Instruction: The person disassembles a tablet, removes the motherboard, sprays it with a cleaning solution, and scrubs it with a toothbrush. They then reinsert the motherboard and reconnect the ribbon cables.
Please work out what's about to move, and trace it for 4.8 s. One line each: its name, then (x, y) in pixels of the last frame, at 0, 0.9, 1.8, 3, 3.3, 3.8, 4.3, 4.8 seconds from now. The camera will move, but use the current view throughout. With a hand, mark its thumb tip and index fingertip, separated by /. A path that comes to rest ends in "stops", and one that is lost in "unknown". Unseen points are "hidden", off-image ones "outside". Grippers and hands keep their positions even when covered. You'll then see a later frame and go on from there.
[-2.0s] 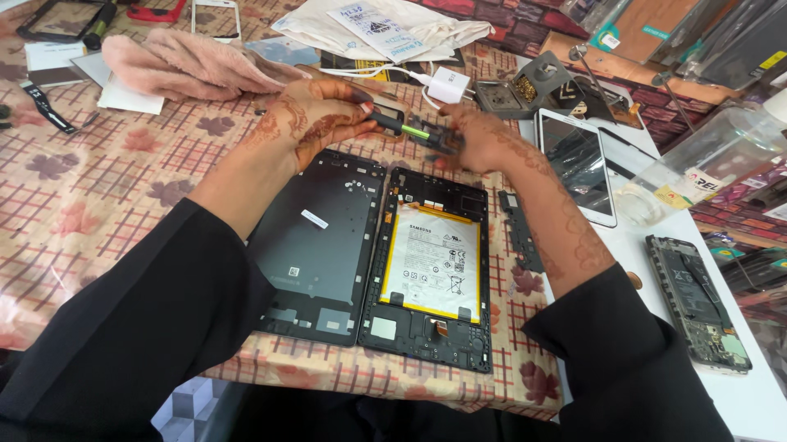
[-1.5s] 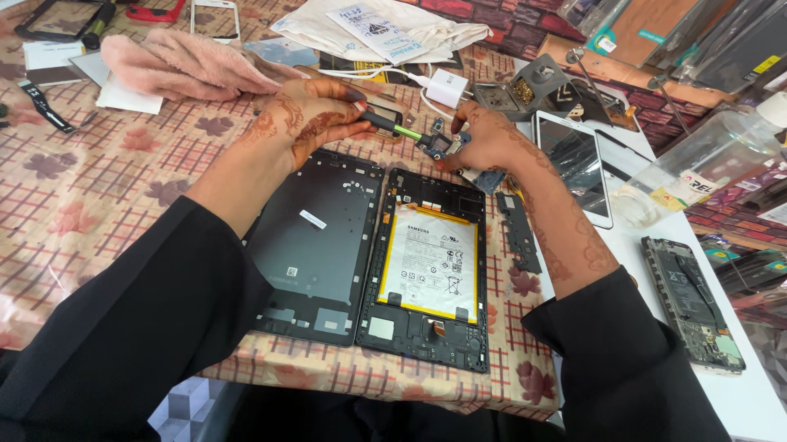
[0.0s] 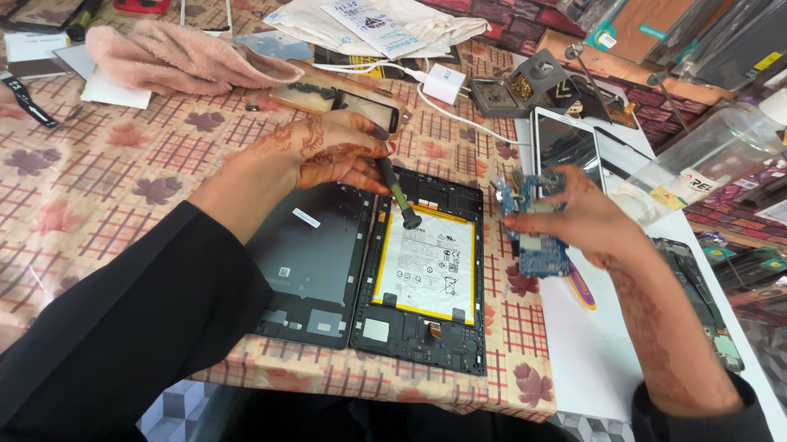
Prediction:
black and green screwdriver: (395, 188) (390, 182) (386, 176) (431, 256) (403, 260) stops
blue tablet motherboard: (535, 223) (518, 253) hidden (526, 249) (521, 253) (477, 204) (454, 179) (458, 166)
open tablet body with battery: (423, 269) (424, 268) (437, 203) (462, 166) stops
clear spray bottle: (696, 165) (696, 165) (696, 165) (696, 165) (696, 165) (696, 165) (696, 165) (721, 169)
left hand: (384, 149)/(394, 144) (381, 143)/(392, 140) (387, 138)/(393, 131) (409, 256)/(425, 244) (388, 224)/(417, 236) (448, 246)/(454, 194) (428, 198)/(443, 168) (435, 179)/(447, 157)
right hand: (510, 225)/(547, 176) (470, 228)/(475, 178) (444, 288)/(431, 231) (528, 285)/(520, 215) (529, 264)/(522, 215) (503, 205)/(530, 171) (696, 138)/outside (748, 166)/outside

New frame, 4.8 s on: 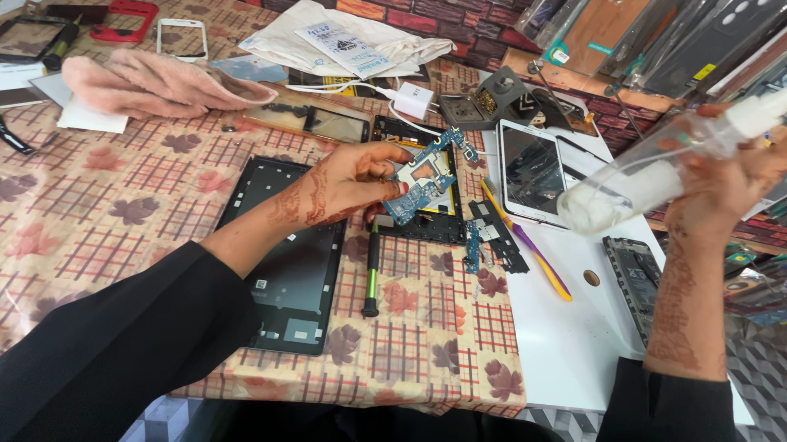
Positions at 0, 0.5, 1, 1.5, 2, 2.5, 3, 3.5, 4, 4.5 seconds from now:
blue tablet motherboard: (425, 178) (424, 177) (426, 168) (433, 173) (430, 169) (436, 126) (502, 106) (557, 98) (558, 92) (547, 92)
clear spray bottle: (658, 172) (645, 252) (567, 245) (491, 244) (550, 235) (557, 235) (557, 229) stops
left hand: (404, 192)/(415, 170) (403, 190)/(415, 172) (405, 189)/(410, 158) (408, 199)/(423, 168) (403, 196)/(415, 157) (410, 176)/(412, 132) (478, 97)/(478, 73) (521, 97)/(530, 67) (512, 91)/(510, 59) (504, 85)/(511, 54)
right hand: (689, 168)/(766, 108) (734, 216)/(721, 108) (528, 251)/(564, 165) (472, 271)/(445, 202) (517, 231)/(564, 141) (526, 230)/(594, 131) (516, 199)/(597, 111) (518, 197)/(596, 115) (519, 189)/(592, 108) (531, 190)/(604, 108)

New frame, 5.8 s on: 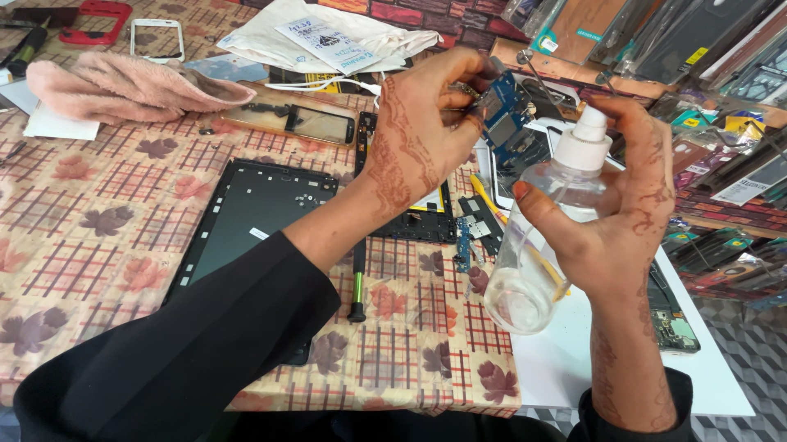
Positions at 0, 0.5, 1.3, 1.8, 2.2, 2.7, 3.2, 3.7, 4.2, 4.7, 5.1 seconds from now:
blue tablet motherboard: (504, 118) (506, 83) (442, 225) (431, 252) (423, 270) (423, 270) (423, 270) (425, 271) (421, 278) (419, 279) (423, 301)
clear spray bottle: (550, 226) (554, 224) (658, 166) (638, 163) stops
yellow and purple toothbrush: (516, 236) (516, 236) (516, 236) (516, 236) (516, 236) (516, 236) (500, 218) (519, 228) (490, 259) (463, 267) (474, 260)
left hand: (474, 112)/(491, 67) (479, 70)/(471, 30) (475, 193)/(496, 170) (479, 285)/(506, 263) (471, 255)/(495, 236) (407, 236)/(420, 231) (345, 187)/(366, 174) (383, 281)/(391, 255) (372, 285)/(376, 273) (369, 292)/(371, 274) (366, 297)/(375, 277)
right hand: (522, 178)/(592, 98) (527, 171)/(599, 99) (637, 140)/(777, 96) (662, 133)/(777, 92) (650, 150)/(757, 95) (648, 146)/(761, 115) (482, 189)/(489, 184) (522, 225)/(517, 206) (521, 260)/(502, 251) (489, 269)/(469, 261) (499, 263)/(481, 255)

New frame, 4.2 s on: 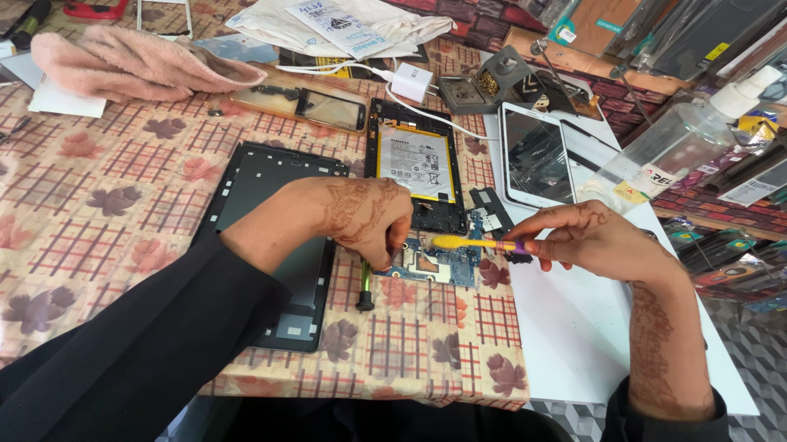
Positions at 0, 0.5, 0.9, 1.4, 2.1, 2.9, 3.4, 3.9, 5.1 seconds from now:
blue tablet motherboard: (429, 263) (427, 264) (430, 286) (429, 288) (424, 255) stops
yellow and purple toothbrush: (502, 246) (474, 253) (485, 247) (501, 198) (475, 252) (501, 256) (477, 251) (494, 264) (490, 240)
small narrow blue circuit board: (476, 228) (476, 228) (476, 228) (499, 233) (505, 237) (513, 243) stops
left hand: (379, 268)/(384, 257) (376, 275)/(378, 257) (373, 280)/(382, 261) (371, 274)/(382, 258) (381, 275)/(369, 251) (378, 276)/(374, 249) (379, 277)/(374, 254) (379, 275)/(399, 237) (394, 278)/(398, 227)
right hand: (529, 249)/(510, 239) (497, 257)/(477, 248) (506, 251)/(489, 242) (491, 251)/(495, 189) (490, 266)/(479, 246) (516, 269)/(499, 246) (491, 264)/(475, 246) (509, 274)/(494, 260) (506, 256)/(494, 237)

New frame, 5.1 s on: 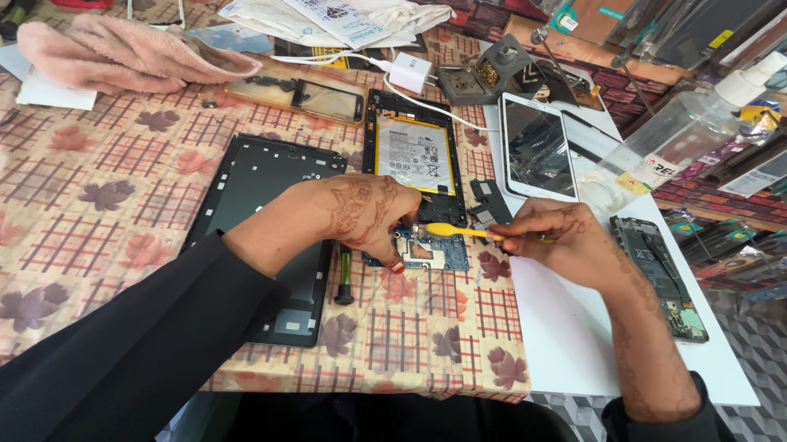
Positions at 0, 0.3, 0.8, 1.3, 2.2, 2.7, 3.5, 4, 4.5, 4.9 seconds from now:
yellow and purple toothbrush: (492, 235) (518, 236) (523, 256) (519, 238) (505, 236) (504, 255) (494, 237) (460, 240) (474, 229) (467, 238)
left hand: (394, 273)/(398, 221) (397, 272)/(400, 221) (396, 271)/(401, 222) (398, 271)/(400, 222) (397, 271)/(400, 223) (397, 272)/(400, 223) (394, 272)/(398, 224) (396, 276)/(399, 227) (395, 275)/(389, 221) (375, 274)/(383, 228)
right hand: (508, 250)/(496, 231) (533, 247)/(525, 238) (538, 263)/(527, 254) (536, 249)/(525, 235) (524, 247)/(513, 235) (520, 259)/(508, 251) (510, 245)/(496, 231) (478, 252)/(462, 239) (493, 239)/(473, 224) (485, 245)/(464, 233)

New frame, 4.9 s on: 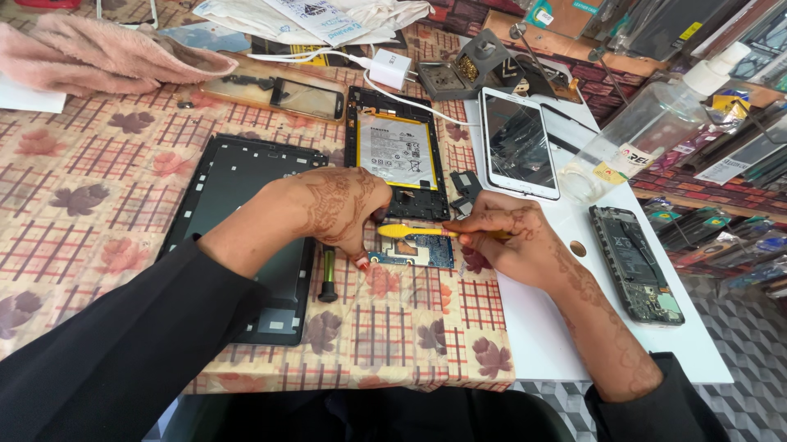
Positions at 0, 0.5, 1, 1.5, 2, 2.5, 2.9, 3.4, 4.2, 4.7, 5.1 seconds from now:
blue tablet motherboard: (409, 249) (411, 245) (410, 246) (409, 246) (409, 247) (410, 245) (411, 246) (411, 246) (382, 283) (397, 259) (396, 260)
yellow and purple toothbrush: (448, 232) (443, 252) (454, 250) (452, 248) (464, 235) (511, 249) (477, 226) (494, 233) (510, 190) (504, 212) (471, 234)
left hand: (358, 271)/(365, 225) (360, 270)/(373, 214) (358, 271)/(383, 218) (359, 271)/(376, 222) (363, 269)/(372, 222) (362, 270)/(372, 224) (361, 268)/(370, 224) (364, 260)/(372, 222) (384, 264)/(376, 225) (389, 266)/(402, 231) (382, 270)/(390, 236)
right hand: (466, 238)/(444, 227) (463, 259)/(443, 248) (469, 258)/(453, 245) (470, 257)/(454, 242) (483, 248)/(468, 229) (525, 256)/(519, 248) (494, 236)/(483, 221) (507, 236)/(499, 229) (519, 198)/(513, 183) (513, 220)/(506, 202) (486, 245)/(473, 228)

